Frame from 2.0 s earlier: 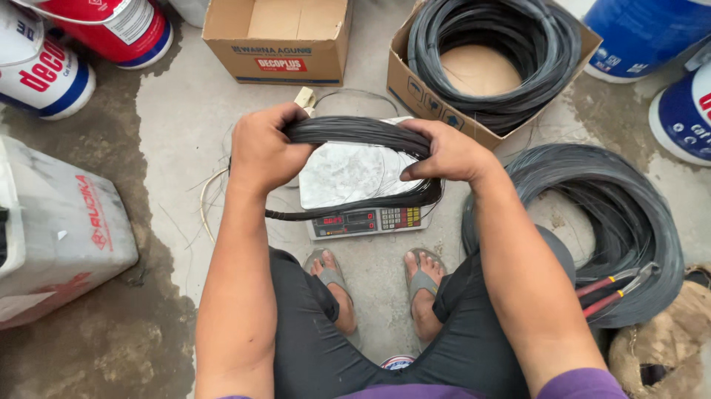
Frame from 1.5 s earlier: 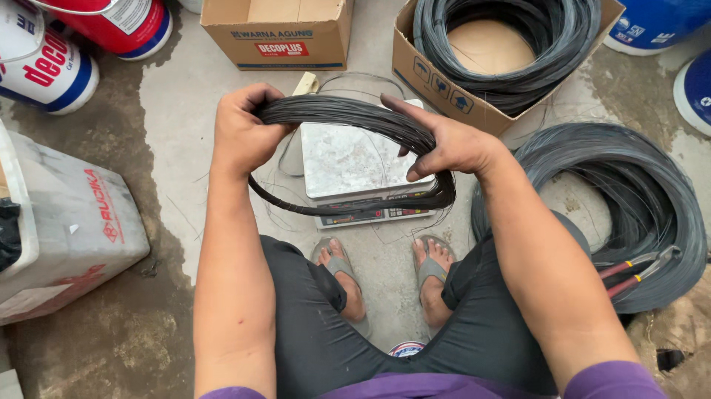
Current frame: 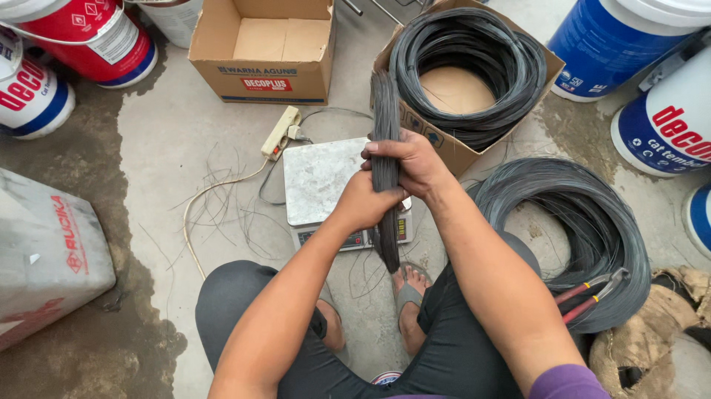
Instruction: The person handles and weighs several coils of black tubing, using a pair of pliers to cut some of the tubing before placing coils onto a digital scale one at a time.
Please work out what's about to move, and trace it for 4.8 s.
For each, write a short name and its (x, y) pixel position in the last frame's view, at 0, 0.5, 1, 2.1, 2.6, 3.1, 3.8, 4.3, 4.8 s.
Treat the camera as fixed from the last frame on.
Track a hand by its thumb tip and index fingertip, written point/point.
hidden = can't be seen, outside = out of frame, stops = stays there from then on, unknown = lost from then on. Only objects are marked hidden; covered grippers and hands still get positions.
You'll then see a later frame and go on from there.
small coil of black wire: (386, 166) (392, 166) (368, 146) (346, 158) (334, 155) (331, 159) (341, 161) (348, 160) (347, 160)
left hand: (402, 191)/(400, 196) (404, 199)/(391, 208) (377, 165)/(368, 181) (296, 100)/(311, 116) (301, 108)/(320, 120) (306, 116)/(326, 125) (313, 116)/(330, 125) (322, 113)/(338, 125) (320, 116)/(335, 125)
right hand: (365, 149)/(375, 144) (382, 120)/(388, 125) (377, 98)/(372, 112) (385, 195)/(392, 160) (380, 170)/(381, 169) (395, 127)/(400, 129) (385, 128)/(393, 120) (395, 129)/(394, 148) (377, 187)/(384, 140)

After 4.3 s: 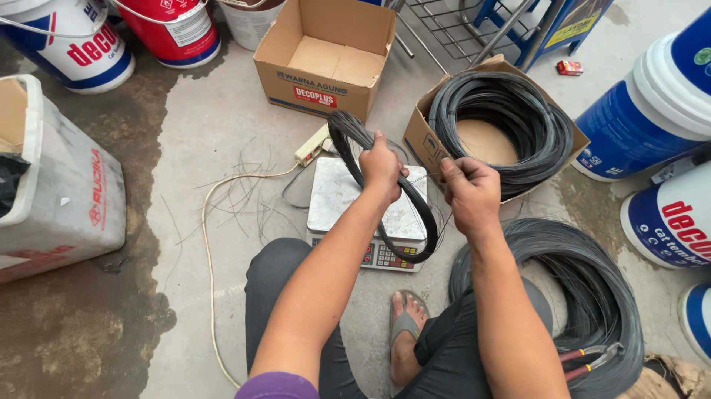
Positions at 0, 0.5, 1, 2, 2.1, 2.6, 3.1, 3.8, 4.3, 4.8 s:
small coil of black wire: (389, 180) (388, 180) (389, 172) (405, 177) (409, 181) (404, 181) (411, 169) (413, 174) (419, 177) (410, 179)
left hand: (377, 133)/(388, 147) (374, 135)/(385, 146) (354, 130)/(368, 139) (412, 187)/(407, 169) (415, 193)/(413, 182) (400, 149)/(402, 148) (352, 216)/(342, 113) (381, 211)/(383, 137) (397, 187)/(395, 177) (396, 185)/(405, 174)
right hand: (445, 161)/(440, 177) (417, 208)/(430, 169) (411, 194)/(431, 163) (418, 190)/(430, 190) (422, 192)/(434, 192) (428, 190)/(440, 191) (452, 186)/(460, 188) (454, 190)/(461, 190) (466, 200)/(525, 123) (415, 219)/(415, 156)

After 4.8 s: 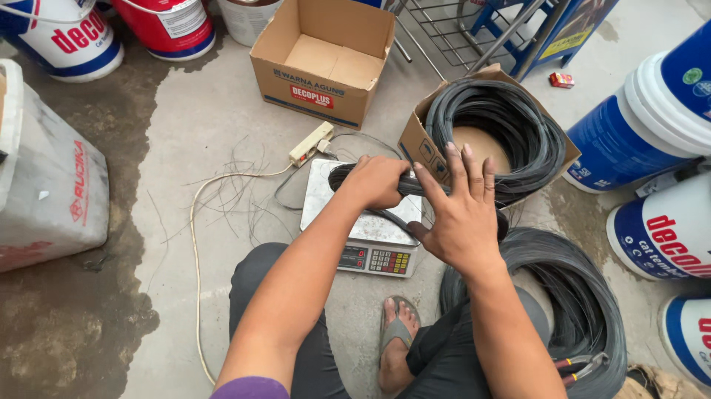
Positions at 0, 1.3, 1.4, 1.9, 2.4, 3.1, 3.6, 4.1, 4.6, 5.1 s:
small coil of black wire: (409, 186) (428, 185) (428, 182) (427, 188) (418, 186) (423, 161) (436, 158) (410, 174) (415, 179) (416, 211)
left hand: (395, 191)/(404, 181) (396, 185)/(406, 175) (389, 182)/(402, 173) (394, 186)/(404, 176) (400, 188)/(413, 177) (457, 271)/(434, 212) (449, 256)/(438, 221) (393, 178)/(398, 197) (403, 186)/(397, 195) (424, 184)/(425, 191)
right hand: (414, 228)/(418, 164) (504, 204)/(512, 194) (495, 232)/(497, 222) (516, 194)/(537, 172) (458, 219)/(464, 164) (420, 182)/(430, 188) (422, 171)/(431, 171) (418, 172)/(420, 158) (424, 169)/(430, 162) (433, 163)/(441, 178)

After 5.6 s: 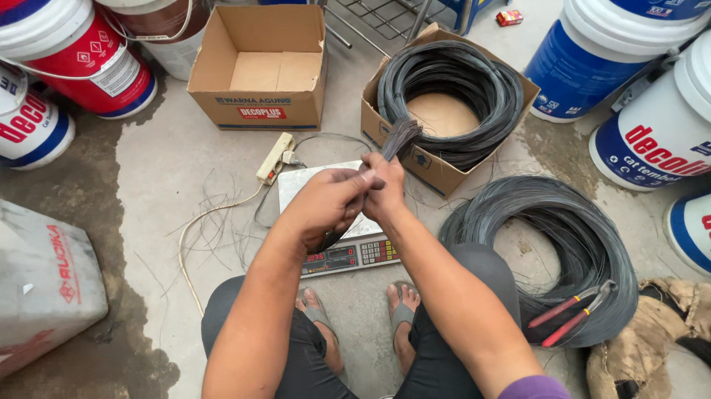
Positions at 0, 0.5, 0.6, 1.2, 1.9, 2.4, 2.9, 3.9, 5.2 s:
small coil of black wire: (369, 186) (377, 156) (379, 151) (381, 152) (359, 191) (363, 190) (335, 165) (363, 166) (379, 175)
left hand: (371, 169)/(376, 188) (361, 173)/(352, 177) (350, 174)/(343, 174) (377, 176)/(360, 170) (343, 90)/(356, 103) (380, 90)/(390, 92) (321, 193)/(281, 100) (345, 198)/(306, 113) (367, 199)/(364, 186)
right hand: (365, 156)/(372, 155) (380, 152)/(365, 166) (354, 161)/(361, 160) (353, 161)/(363, 159) (359, 144)/(355, 167) (389, 138)/(347, 164) (382, 183)/(369, 177) (402, 172)/(396, 157) (429, 179)/(420, 150)

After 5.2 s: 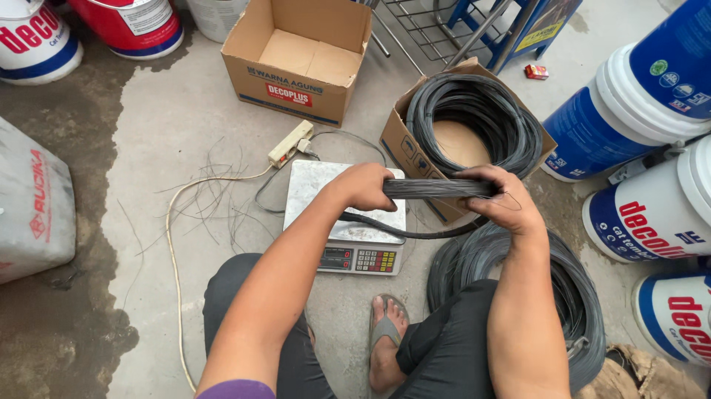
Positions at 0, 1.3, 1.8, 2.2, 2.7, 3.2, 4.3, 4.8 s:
small coil of black wire: (411, 190) (397, 172) (394, 173) (398, 182) (394, 184) (391, 203) (405, 178) (403, 179)
left hand: (395, 210)/(392, 196) (381, 186)/(378, 176) (385, 187)/(374, 176) (400, 195)/(389, 182) (394, 212)/(396, 183) (420, 208)/(411, 157) (415, 190)/(400, 193) (408, 196)/(389, 198)
right hand: (460, 205)/(458, 176) (468, 163)/(466, 159) (421, 200)/(418, 195) (435, 187)/(440, 188) (391, 210)/(403, 200) (404, 175)/(437, 172) (424, 150)/(450, 138) (429, 146)/(453, 136)

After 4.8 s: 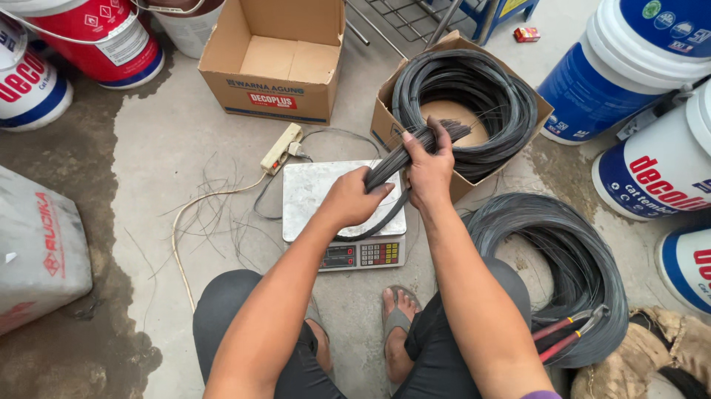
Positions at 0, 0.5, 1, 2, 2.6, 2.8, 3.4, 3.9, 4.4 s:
small coil of black wire: (384, 171) (375, 154) (372, 154) (372, 172) (375, 200) (378, 200) (362, 183) (356, 161) (374, 178)
left hand: (389, 188)/(372, 193) (375, 163)/(360, 172) (378, 154)/(359, 172) (377, 177)/(366, 183) (393, 208)/(382, 209) (392, 207)/(379, 211) (378, 188)/(366, 195) (362, 164)/(348, 171) (372, 169)/(356, 179)
right hand: (406, 133)/(431, 118) (437, 158)/(433, 159) (424, 196)/(416, 171) (363, 177)/(365, 170) (385, 208)/(382, 197) (388, 218)/(382, 206) (377, 180)/(383, 147) (364, 183)/(361, 199) (375, 170)/(365, 182)

